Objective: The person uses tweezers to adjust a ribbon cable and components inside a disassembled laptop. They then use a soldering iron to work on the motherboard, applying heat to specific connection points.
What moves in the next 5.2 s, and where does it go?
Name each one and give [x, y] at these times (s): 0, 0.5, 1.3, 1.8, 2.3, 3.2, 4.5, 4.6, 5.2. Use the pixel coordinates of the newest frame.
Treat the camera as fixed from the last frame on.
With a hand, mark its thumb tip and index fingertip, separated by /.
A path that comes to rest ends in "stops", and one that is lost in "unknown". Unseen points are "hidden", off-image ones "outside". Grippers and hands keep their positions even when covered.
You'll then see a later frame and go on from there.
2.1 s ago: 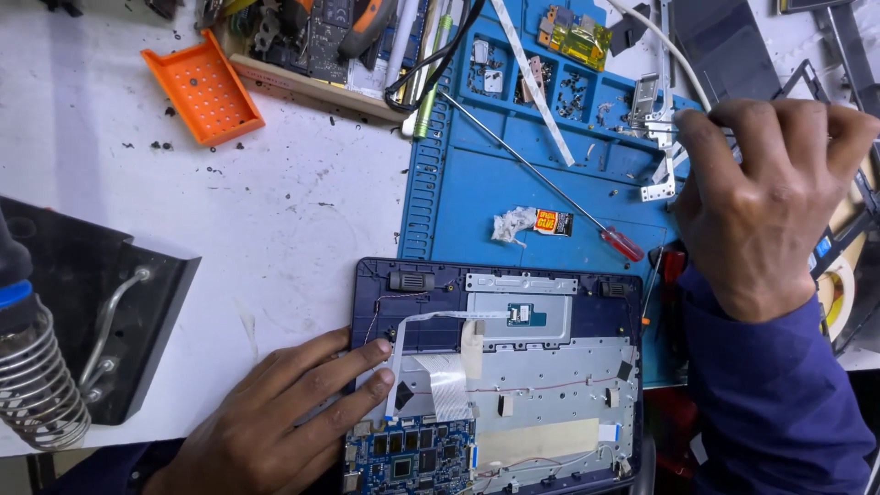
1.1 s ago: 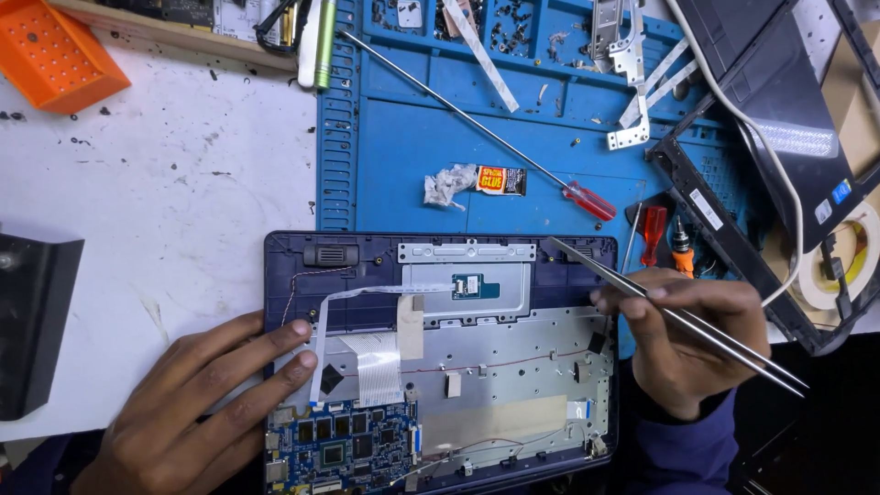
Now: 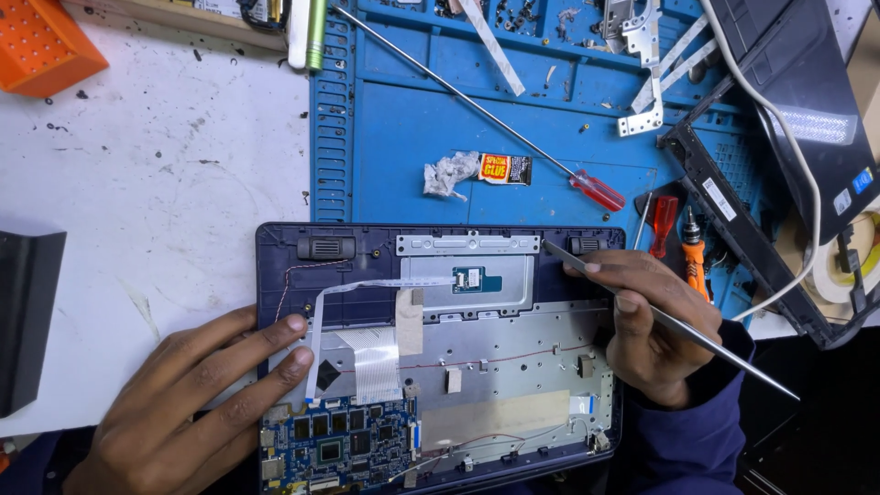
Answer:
long metal tweezers: [670, 320] [704, 285] [697, 302] [692, 305] [694, 305] [685, 311] [669, 280] [655, 275] [643, 261]
right hand: [631, 295]/[602, 271] [673, 285]/[623, 253] [659, 279]/[622, 265] [646, 277]/[635, 264] [656, 284]/[624, 267] [634, 284]/[620, 268] [627, 287]/[640, 254] [615, 274]/[632, 252] [606, 254]/[630, 249]

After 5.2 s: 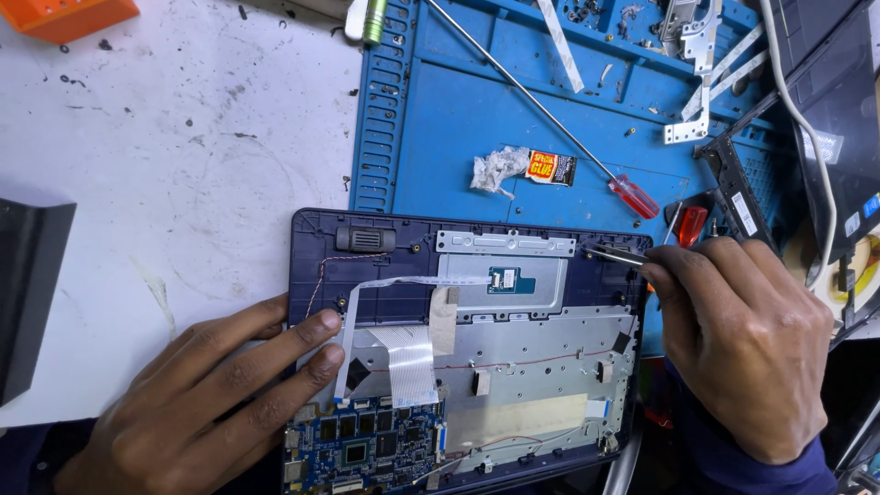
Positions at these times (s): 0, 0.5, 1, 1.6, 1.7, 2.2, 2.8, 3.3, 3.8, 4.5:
long metal tweezers: [681, 271] [679, 273] [683, 270] [681, 265] [681, 264] [693, 277] [611, 259] [607, 253] [683, 215] [693, 199]
left hand: [307, 408]/[332, 353] [309, 412]/[333, 353] [307, 401]/[331, 354] [312, 404]/[329, 356] [312, 402]/[330, 357] [314, 405]/[326, 359] [301, 406]/[316, 358] [300, 411]/[317, 358] [297, 411]/[313, 359] [287, 409]/[313, 361]
right hand: [642, 261]/[666, 257] [641, 257]/[661, 263] [643, 259]/[665, 260] [641, 246]/[653, 254] [642, 246]/[654, 254] [652, 266]/[666, 259] [572, 250]/[582, 231] [568, 245]/[577, 232] [575, 192]/[582, 207] [594, 173]/[617, 173]

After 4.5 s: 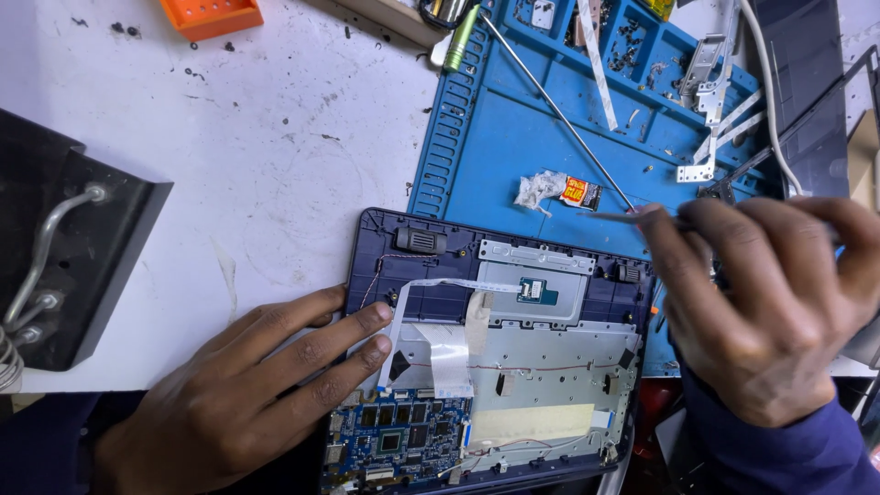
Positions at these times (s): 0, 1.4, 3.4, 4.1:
long metal tweezers: [715, 231] [742, 365] [778, 369] [778, 369]
left hand: [351, 392]/[379, 348] [320, 376]/[388, 367] unknown
right hand: [633, 201]/[652, 204] [715, 384]/[742, 367] [747, 361]/[751, 348] outside

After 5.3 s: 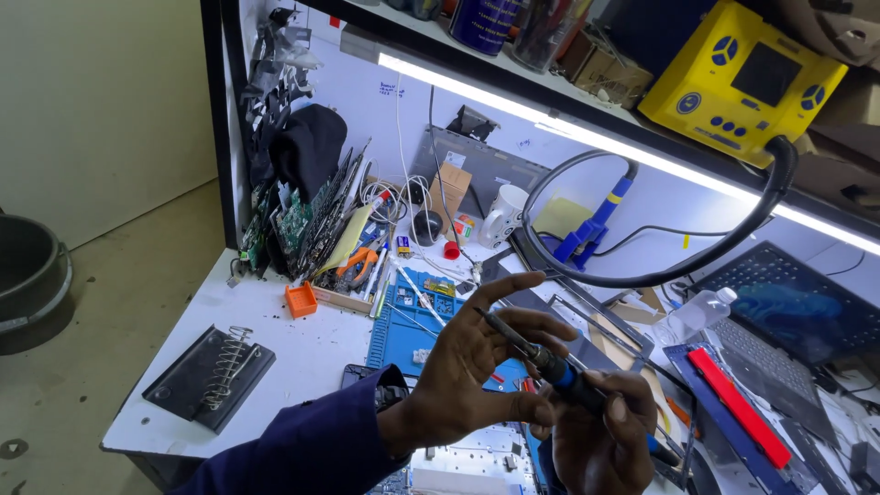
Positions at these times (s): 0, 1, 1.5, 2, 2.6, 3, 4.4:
blue and black soldering iron: [584, 392] [585, 403] [586, 403] [624, 336] [490, 334] [477, 363] [491, 372]
left hand: [552, 418]/[539, 280] [555, 403]/[535, 304] [555, 400]/[533, 313] [500, 386]/[498, 345] [475, 475]/[473, 414] [454, 417]/[456, 407] [449, 430]/[447, 417]
right hand: [617, 402]/[594, 376] [615, 414]/[591, 386] [611, 405]/[580, 383] [610, 341]/[627, 322] [465, 337]/[469, 326] [446, 380]/[445, 361] [467, 384]/[469, 376]

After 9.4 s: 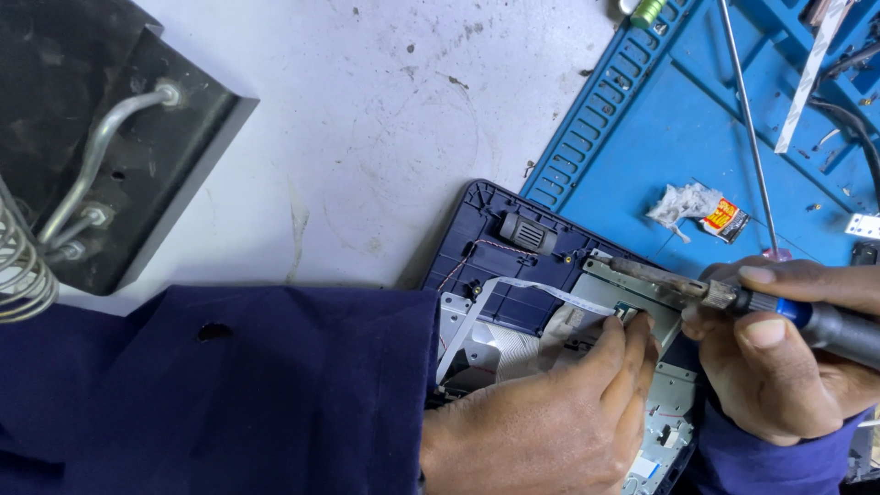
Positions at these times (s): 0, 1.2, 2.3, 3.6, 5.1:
blue and black soldering iron: [846, 334] [828, 391] [825, 389] [821, 389] [816, 386]
right hand: [755, 304]/[753, 271] [726, 337]/[743, 298] [721, 340]/[740, 306] [716, 336]/[733, 303] [710, 335]/[734, 303]

